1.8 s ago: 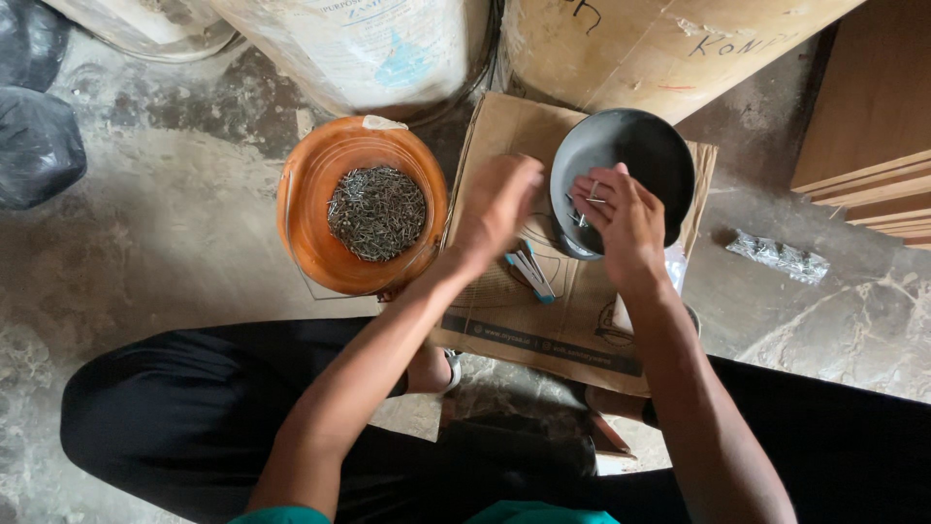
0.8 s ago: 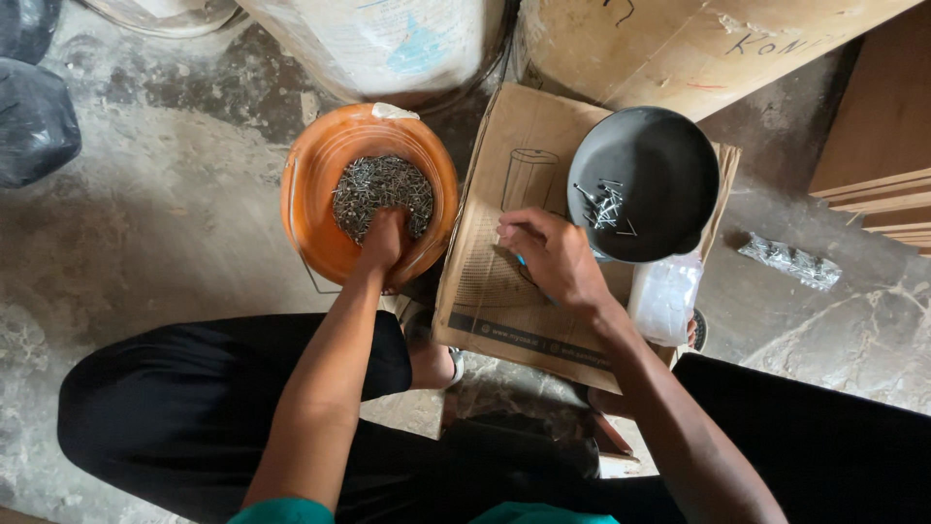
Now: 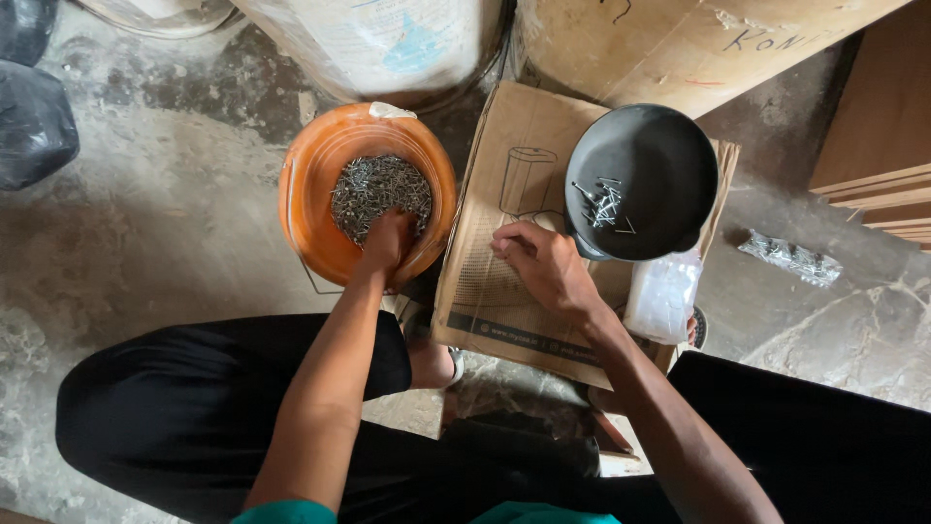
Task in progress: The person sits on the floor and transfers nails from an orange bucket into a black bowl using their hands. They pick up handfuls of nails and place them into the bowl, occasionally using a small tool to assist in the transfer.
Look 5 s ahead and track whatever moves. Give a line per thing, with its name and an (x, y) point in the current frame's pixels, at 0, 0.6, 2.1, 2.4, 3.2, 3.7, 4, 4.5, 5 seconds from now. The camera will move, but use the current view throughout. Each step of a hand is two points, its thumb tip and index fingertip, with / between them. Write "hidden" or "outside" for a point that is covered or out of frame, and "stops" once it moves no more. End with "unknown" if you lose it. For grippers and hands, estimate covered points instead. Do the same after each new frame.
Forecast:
small bunch of silver nails: hidden hidden hidden hidden hidden (462, 159) (583, 177) (623, 201) hidden
left hand: (412, 241)/(413, 238) (412, 246)/(405, 230) (410, 210)/(404, 200) (416, 241)/(414, 238) (412, 239)/(416, 240) (458, 167)/(458, 165) (574, 202)/(588, 186) (473, 161)/(478, 158) (415, 237)/(421, 229)
right hand: (502, 247)/(487, 241) (503, 245)/(489, 239) (509, 246)/(494, 240) (509, 250)/(495, 242) (509, 252)/(494, 241) (526, 228)/(512, 211) (598, 163)/(565, 171) (654, 168)/(627, 177) (532, 224)/(519, 211)

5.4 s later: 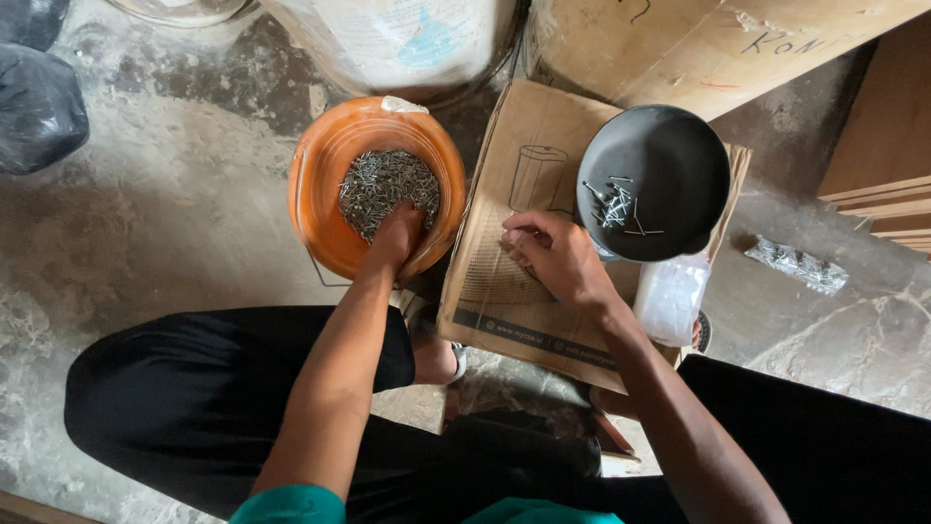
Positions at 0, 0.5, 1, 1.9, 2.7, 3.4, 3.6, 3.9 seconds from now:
small bunch of silver nails: hidden hidden hidden (566, 157) (622, 193) hidden hidden hidden
left hand: (421, 238)/(416, 236) (420, 236)/(417, 228) (419, 227)/(421, 221) (559, 174)/(566, 165) (417, 170)/(421, 165) (419, 229)/(414, 218) (417, 232)/(413, 230) (416, 232)/(411, 230)
right hand: (512, 237)/(500, 230) (514, 238)/(501, 233) (517, 240)/(504, 234) (597, 181)/(588, 172) (648, 168)/(635, 164) (519, 225)/(510, 211) (515, 232)/(504, 219) (515, 232)/(502, 220)

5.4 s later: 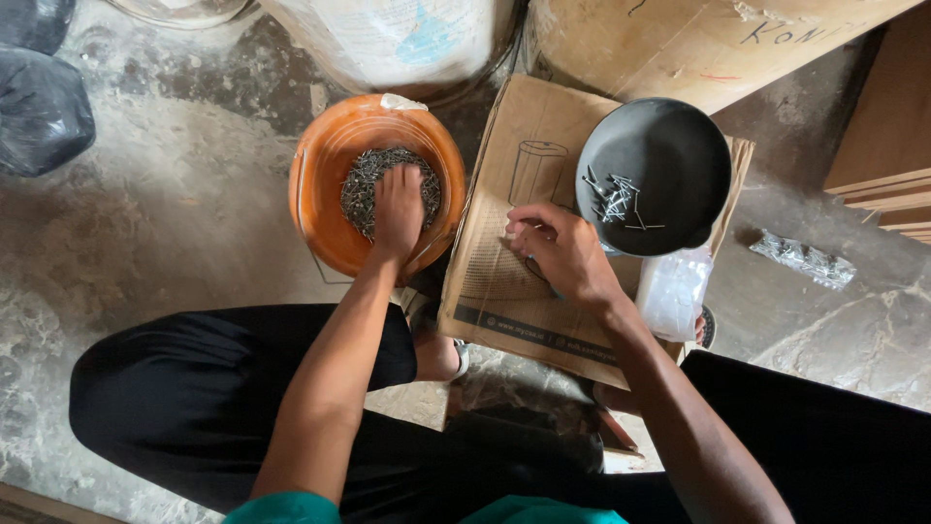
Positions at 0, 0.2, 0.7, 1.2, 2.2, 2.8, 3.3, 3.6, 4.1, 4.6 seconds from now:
small bunch of silver nails: hidden (444, 152) (612, 188) (616, 191) hidden hidden hidden hidden hidden hidden
small bunch of silver nails: hidden hidden hidden hidden hidden hidden hidden (423, 155) (616, 170) (631, 192)
left hand: (421, 180)/(416, 182) (446, 157)/(445, 151) (608, 202)/(623, 170) (449, 144)/(449, 145) (420, 229)/(423, 230) (412, 227)/(410, 208) (408, 207)/(411, 198) (430, 161)/(430, 161) (608, 184)/(626, 177) (472, 132)/(476, 133)
right hand: (525, 229)/(509, 219) (531, 217)/(518, 208) (634, 163)/(603, 178) (645, 174)/(625, 175) (532, 222)/(520, 214) (529, 225)/(516, 218) (531, 228)/(518, 221) (535, 222)/(521, 215) (632, 161)/(590, 171) (667, 164)/(633, 172)

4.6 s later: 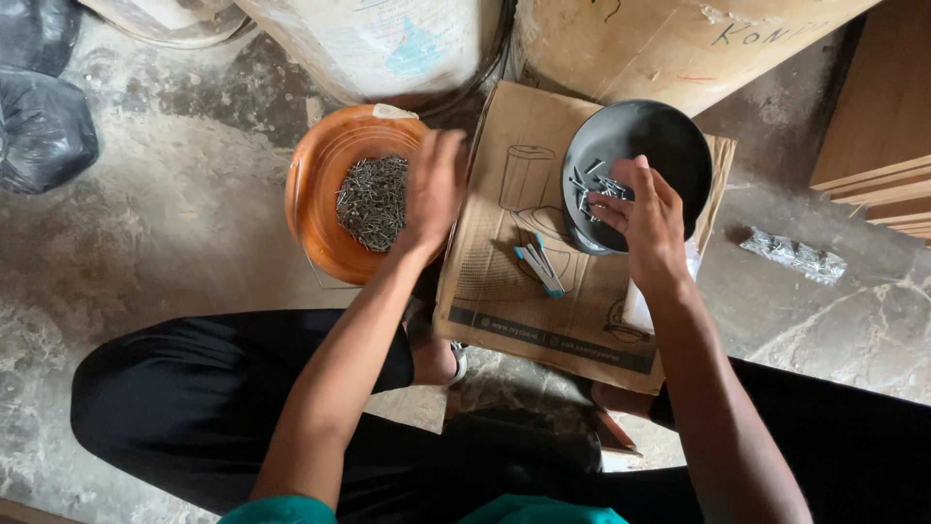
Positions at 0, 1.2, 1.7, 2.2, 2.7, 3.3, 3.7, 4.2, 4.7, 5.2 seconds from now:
small bunch of silver nails: hidden hidden hidden hidden (450, 163) (598, 192) (593, 191) hidden hidden hidden
left hand: (457, 134)/(461, 136) (414, 242)/(410, 237) (414, 242)/(410, 241) (409, 224)/(405, 216) (445, 160)/(447, 161) (563, 189)/(569, 163) (413, 167)/(416, 175) (410, 238)/(409, 229) (412, 241)/(409, 241) (410, 231)/(406, 224)
right hand: (643, 159)/(613, 168) (505, 227)/(494, 222) (505, 227)/(495, 222) (508, 228)/(497, 223) (527, 212)/(516, 203) (618, 162)/(590, 173) (607, 166)/(596, 160) (524, 209)/(513, 201) (514, 220)/(501, 213) (512, 224)/(500, 216)

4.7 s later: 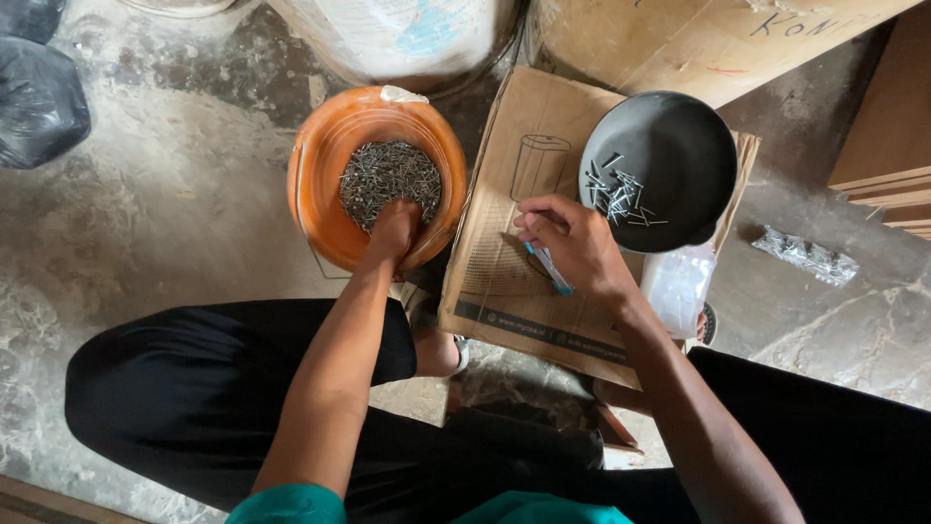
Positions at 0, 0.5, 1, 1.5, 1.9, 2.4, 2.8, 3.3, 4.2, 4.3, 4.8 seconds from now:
small bunch of silver nails: hidden hidden hidden (413, 177) (487, 120) (611, 178) (606, 190) hidden hidden hidden hidden
left hand: (417, 231)/(414, 230) (416, 221)/(412, 213) (422, 221)/(422, 224) (418, 187)/(421, 181) (490, 128)/(495, 117) (581, 163)/(594, 160) (432, 147)/(433, 149) (415, 231)/(413, 220) (416, 216)/(415, 209) (415, 218)/(415, 205) (407, 203)/(413, 200)
right hand: (532, 220)/(518, 211) (530, 223)/(517, 214) (530, 223)/(518, 217) (531, 223)/(519, 217) (543, 208)/(530, 192) (654, 149)/(614, 159) (618, 161)/(598, 170) (543, 204)/(530, 201) (532, 211)/(522, 210) stops

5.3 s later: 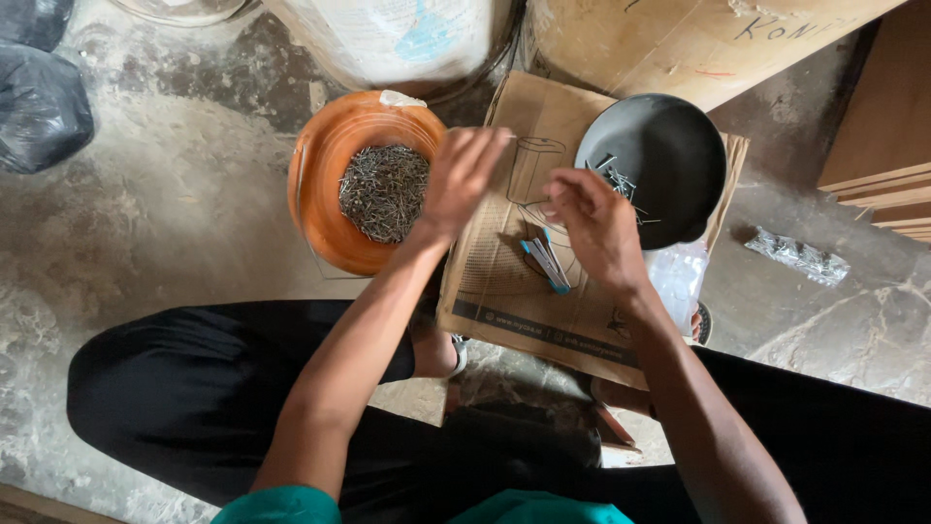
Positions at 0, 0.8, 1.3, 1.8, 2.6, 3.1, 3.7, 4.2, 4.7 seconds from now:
small bunch of silver nails: (508, 137) (623, 182) hidden hidden hidden hidden hidden hidden hidden
small bunch of silver nails: hidden hidden hidden hidden hidden (408, 154) (608, 165) (625, 187) (594, 191)
left hand: (498, 151)/(509, 141) (450, 153)/(457, 145) (416, 223)/(418, 210) (413, 231)/(413, 221) (412, 209)/(414, 205) (428, 168)/(416, 169) (597, 178)/(598, 171) (507, 129)/(505, 127) (409, 208)/(411, 202)
right hand: (554, 189)/(546, 178) (650, 158)/(624, 163) (562, 186)/(545, 190) (522, 205)/(512, 210) (524, 208)/(510, 218) (520, 210)/(514, 224) (621, 155)/(590, 172) (645, 163)/(620, 170) (611, 168)/(596, 170)

